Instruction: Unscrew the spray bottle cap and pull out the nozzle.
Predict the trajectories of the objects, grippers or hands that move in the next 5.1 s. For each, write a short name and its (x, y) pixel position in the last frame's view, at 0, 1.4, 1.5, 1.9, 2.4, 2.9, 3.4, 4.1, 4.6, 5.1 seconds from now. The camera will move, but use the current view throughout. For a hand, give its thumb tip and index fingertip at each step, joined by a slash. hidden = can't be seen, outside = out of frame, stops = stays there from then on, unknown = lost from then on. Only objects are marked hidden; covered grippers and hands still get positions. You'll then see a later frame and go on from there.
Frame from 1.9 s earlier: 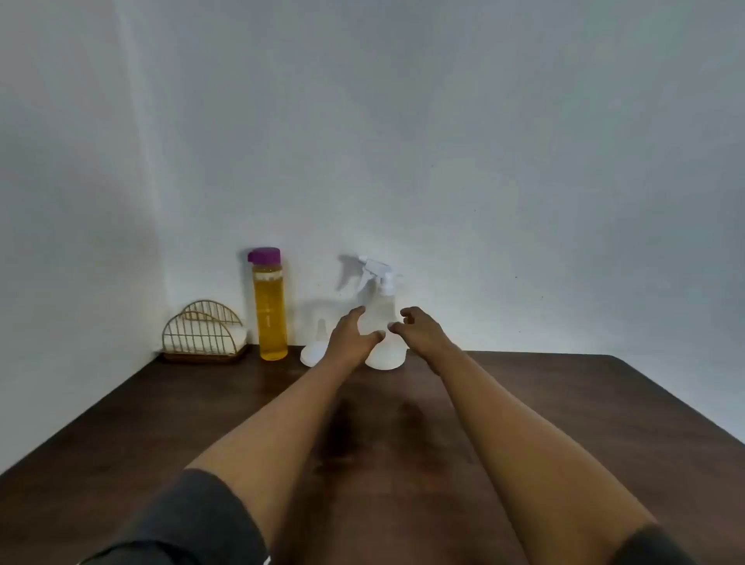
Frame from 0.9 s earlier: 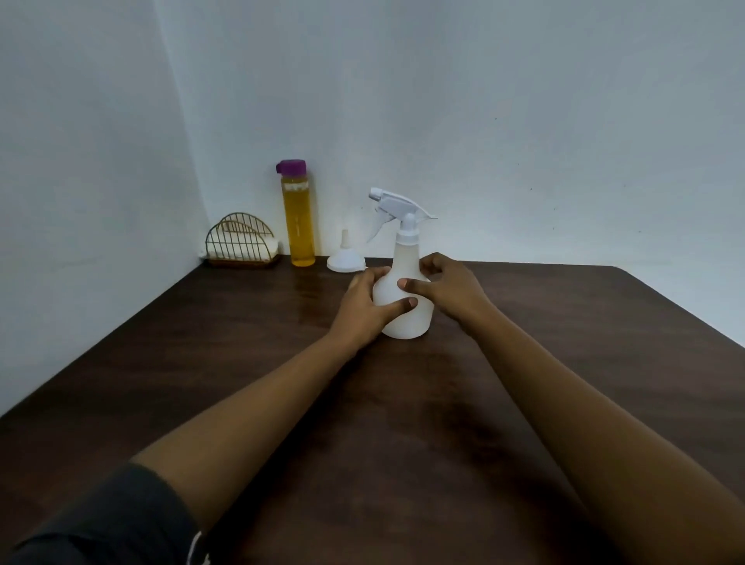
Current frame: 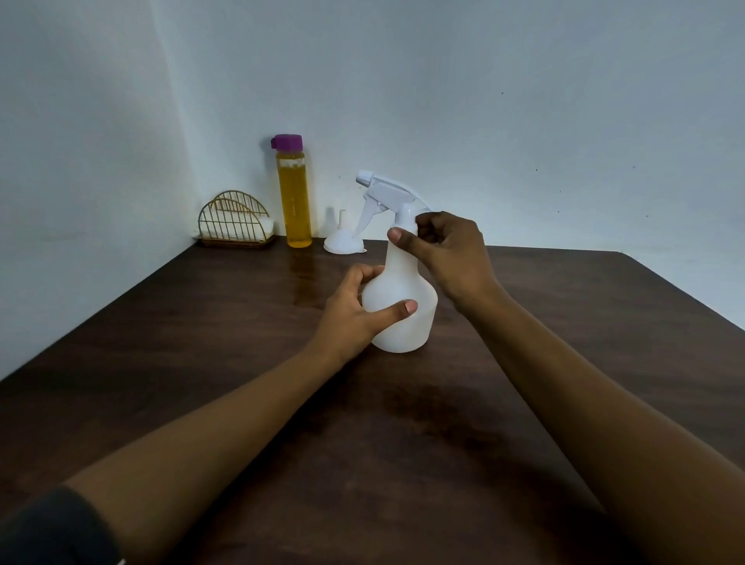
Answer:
white translucent spray bottle body: (400, 305) (403, 306) (404, 306) (403, 306) (403, 305) (404, 306) (404, 305) (414, 298) (399, 311) (399, 311)
white trigger spray nozzle with tube: (393, 197) (395, 197) (395, 197) (395, 197) (393, 198) (394, 197) (384, 150) (318, 30) (292, 51) (304, 4)
left hand: (416, 302)/(386, 268) (408, 302)/(390, 269) (409, 301)/(390, 268) (408, 302)/(390, 270) (407, 301)/(390, 269) (406, 301)/(391, 269) (409, 302)/(390, 269) (431, 297)/(401, 256) (435, 217)/(420, 193) (422, 192)/(416, 188)
right hand: (390, 227)/(404, 226) (400, 237)/(393, 224) (389, 236)/(408, 216) (394, 245)/(389, 222) (397, 243)/(390, 223) (399, 236)/(403, 222) (394, 188)/(394, 174) (341, 76)/(352, 55) (318, 91)/(329, 57) (332, 54)/(343, 18)

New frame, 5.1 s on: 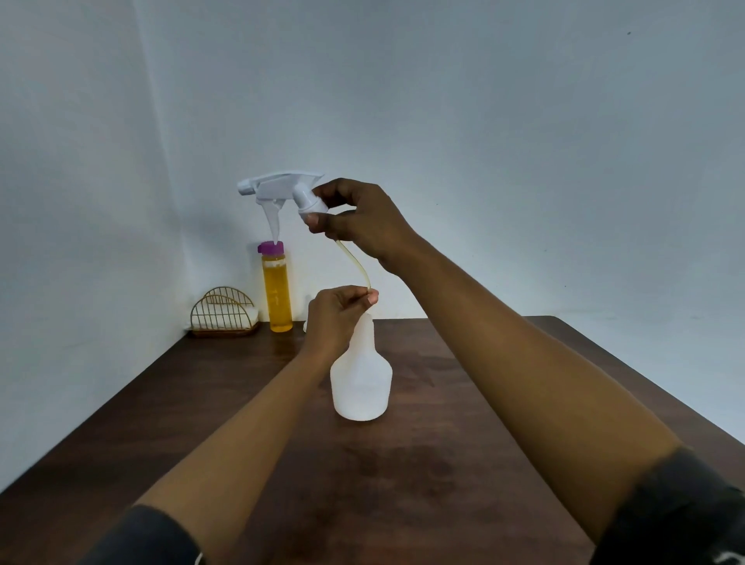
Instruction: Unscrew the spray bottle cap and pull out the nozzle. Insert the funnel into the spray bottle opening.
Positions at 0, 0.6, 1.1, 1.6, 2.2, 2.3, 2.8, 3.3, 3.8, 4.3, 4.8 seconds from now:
white translucent spray bottle body: (361, 374) (361, 374) (361, 374) (361, 374) (361, 374) (361, 374) (361, 374) (361, 374) (361, 374) (361, 374) (323, 377)
white trigger spray nozzle with tube: (287, 189) (333, 128) (365, 124) (477, 188) (540, 379) (539, 395) (528, 398) (525, 397) (512, 397) (472, 386) (472, 386)
left hand: (376, 293)/(372, 288) (379, 268)/(377, 258) (354, 280)/(356, 279) (406, 299)/(418, 306) (507, 439)/(517, 438) (510, 454)/(523, 454) (506, 466)/(514, 462) (510, 477)/(514, 465) (507, 496)/(500, 459) (365, 371)/(330, 332) (335, 354)/(312, 331)
right hand: (307, 222)/(313, 198) (344, 178)/(351, 153) (373, 177)/(381, 153) (465, 215)/(466, 213) (507, 380)/(509, 380) (509, 392)/(513, 396) (497, 389)/(520, 406) (501, 386)/(515, 387) (503, 389)/(517, 390) (484, 363)/(488, 356) (364, 323)/(366, 316)

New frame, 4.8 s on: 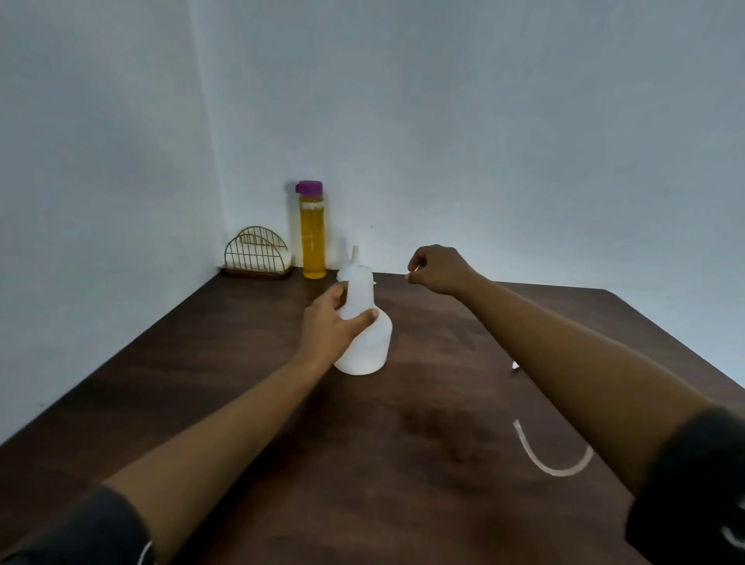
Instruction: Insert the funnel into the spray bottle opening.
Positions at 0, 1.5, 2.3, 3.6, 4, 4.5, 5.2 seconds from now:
white translucent spray bottle body: (363, 328) (405, 339) (420, 346) stops
white plastic funnel: (354, 264) (440, 211) (427, 245) (425, 259) stops
left hand: (377, 306)/(353, 280) (421, 321)/(401, 295) (440, 330)/(421, 305) (438, 330)/(416, 304) (440, 331)/(418, 306) (437, 329)/(417, 306) (442, 334)/(415, 303)
right hand: (408, 277)/(410, 269) (452, 238)/(452, 231) (421, 282)/(423, 265) (428, 241)/(428, 226) (419, 252)/(429, 233) (425, 245)/(434, 230) (440, 235)/(447, 219)

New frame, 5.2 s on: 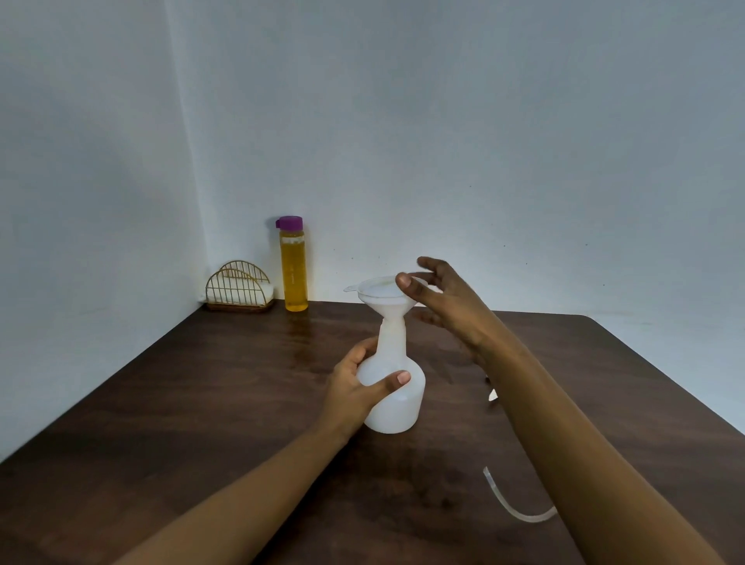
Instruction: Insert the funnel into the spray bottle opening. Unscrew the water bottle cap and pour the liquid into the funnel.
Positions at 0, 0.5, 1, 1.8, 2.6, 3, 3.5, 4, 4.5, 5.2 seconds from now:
white translucent spray bottle body: (392, 383) (410, 382) stops
clear water bottle with yellow liquid: (293, 271) (293, 271) (293, 271) (282, 288) (318, 399) (357, 429) (361, 435) (369, 433) stops
purple bottle cap: (290, 222) (290, 222) (290, 222) (278, 235) (314, 307) (360, 328) (360, 330) (368, 322) (367, 331) (373, 329)
left hand: (411, 372)/(387, 339) (241, 374)/(226, 350) (238, 373)/(221, 351) (240, 373)/(220, 353) (261, 385)/(270, 363) (398, 381)/(367, 330) (404, 365)/(377, 335) (403, 372)/(392, 352) (410, 378)/(400, 364) (412, 388)/(403, 357)
right hand: (399, 277)/(414, 256) (229, 309)/(249, 290) (277, 297)/(309, 284) (263, 306)/(290, 295) (284, 439)/(320, 387) (323, 486)/(366, 414) (335, 327)/(344, 294) (327, 334)/(347, 310) (330, 339)/(336, 321) (320, 329)/(372, 300)

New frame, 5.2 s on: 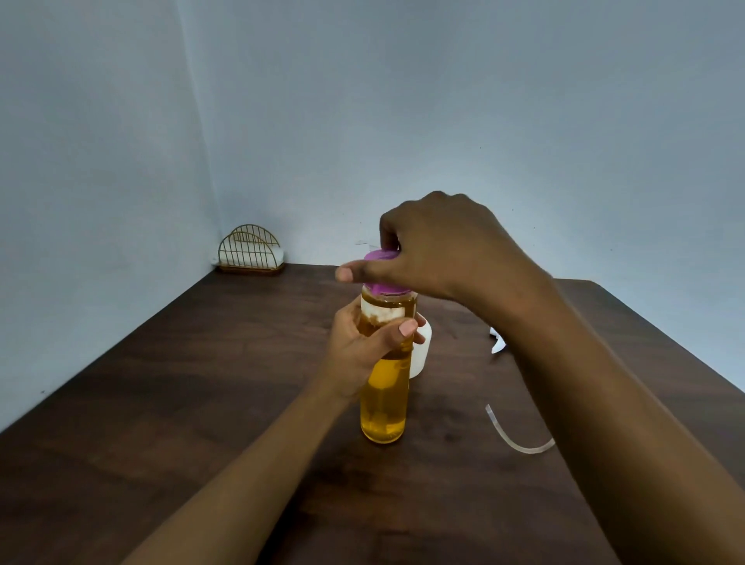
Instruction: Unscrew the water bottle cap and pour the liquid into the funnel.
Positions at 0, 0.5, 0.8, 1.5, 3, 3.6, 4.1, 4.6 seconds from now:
purple bottle cap: (387, 270) (393, 270) (390, 270) (392, 269) (390, 267) (389, 266) (390, 256) (493, 281)
left hand: (422, 322)/(413, 303) (418, 322)/(411, 294) (415, 318)/(411, 294) (389, 319)/(406, 300) (373, 310)/(408, 307) stops
right hand: (337, 268)/(385, 248) (363, 225)/(398, 236) (377, 268)/(365, 249) (367, 268)/(374, 243) (381, 261)/(360, 223) (363, 256)/(382, 236) (394, 272)/(350, 247) (481, 301)/(483, 264)

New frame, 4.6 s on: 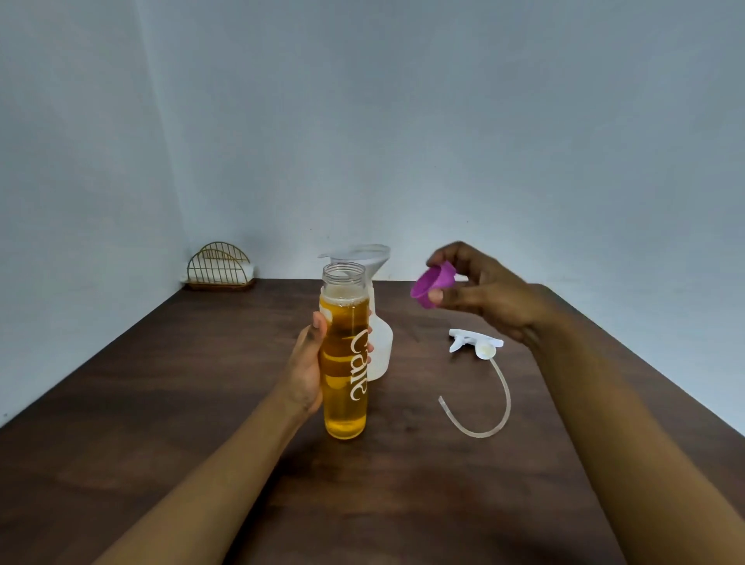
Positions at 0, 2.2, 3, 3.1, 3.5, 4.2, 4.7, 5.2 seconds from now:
white translucent spray bottle body: (380, 340) hidden (355, 362) stops
white plastic funnel: (365, 257) (365, 257) (351, 280) stops
clear water bottle with yellow liquid: (345, 353) (359, 356) (452, 267) (448, 264) (432, 266) (427, 273) (428, 269) (435, 270)
purple bottle cap: (433, 284) (466, 372) stops
left hand: (331, 315)/(367, 316) (357, 318)/(361, 299) (373, 342)/(360, 318) (372, 344)/(355, 308) (291, 255)/(306, 270) (316, 259)/(322, 267) stops
right hand: (426, 302)/(428, 270) (334, 353)/(351, 307) (427, 258)/(440, 226) (423, 255)/(438, 222) (407, 261)/(423, 223) (400, 279)/(414, 243) (402, 280)/(408, 237) (413, 284)/(413, 239)

